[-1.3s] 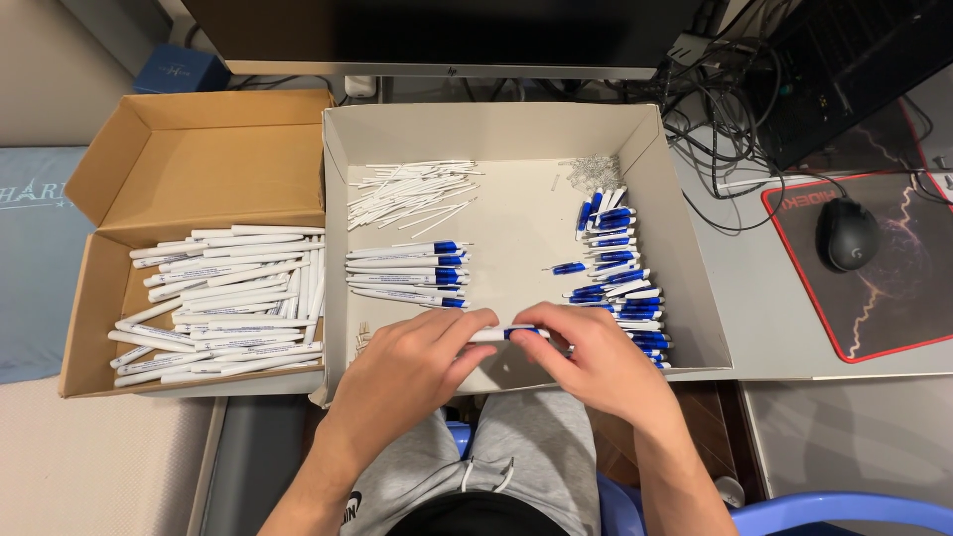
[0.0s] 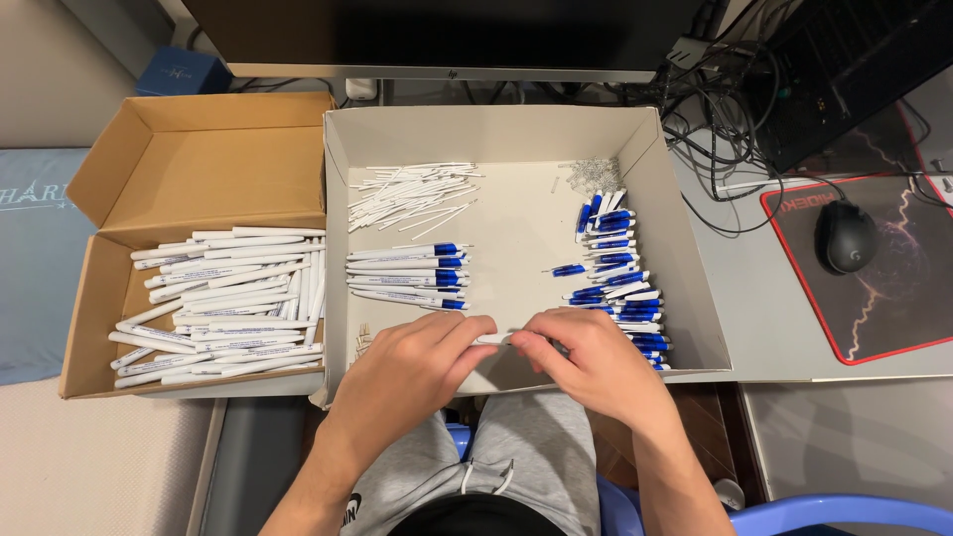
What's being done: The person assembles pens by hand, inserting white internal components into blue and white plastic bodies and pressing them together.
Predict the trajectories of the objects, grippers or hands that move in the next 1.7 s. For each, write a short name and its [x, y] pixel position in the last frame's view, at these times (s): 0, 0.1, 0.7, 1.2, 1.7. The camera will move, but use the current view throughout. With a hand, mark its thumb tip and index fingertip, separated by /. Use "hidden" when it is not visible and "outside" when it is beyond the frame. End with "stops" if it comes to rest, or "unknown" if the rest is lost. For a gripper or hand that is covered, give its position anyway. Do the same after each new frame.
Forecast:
right hand: [517, 335]/[538, 369] [510, 351]/[505, 324] [508, 352]/[506, 327] [514, 344]/[512, 327] [517, 340]/[514, 325]

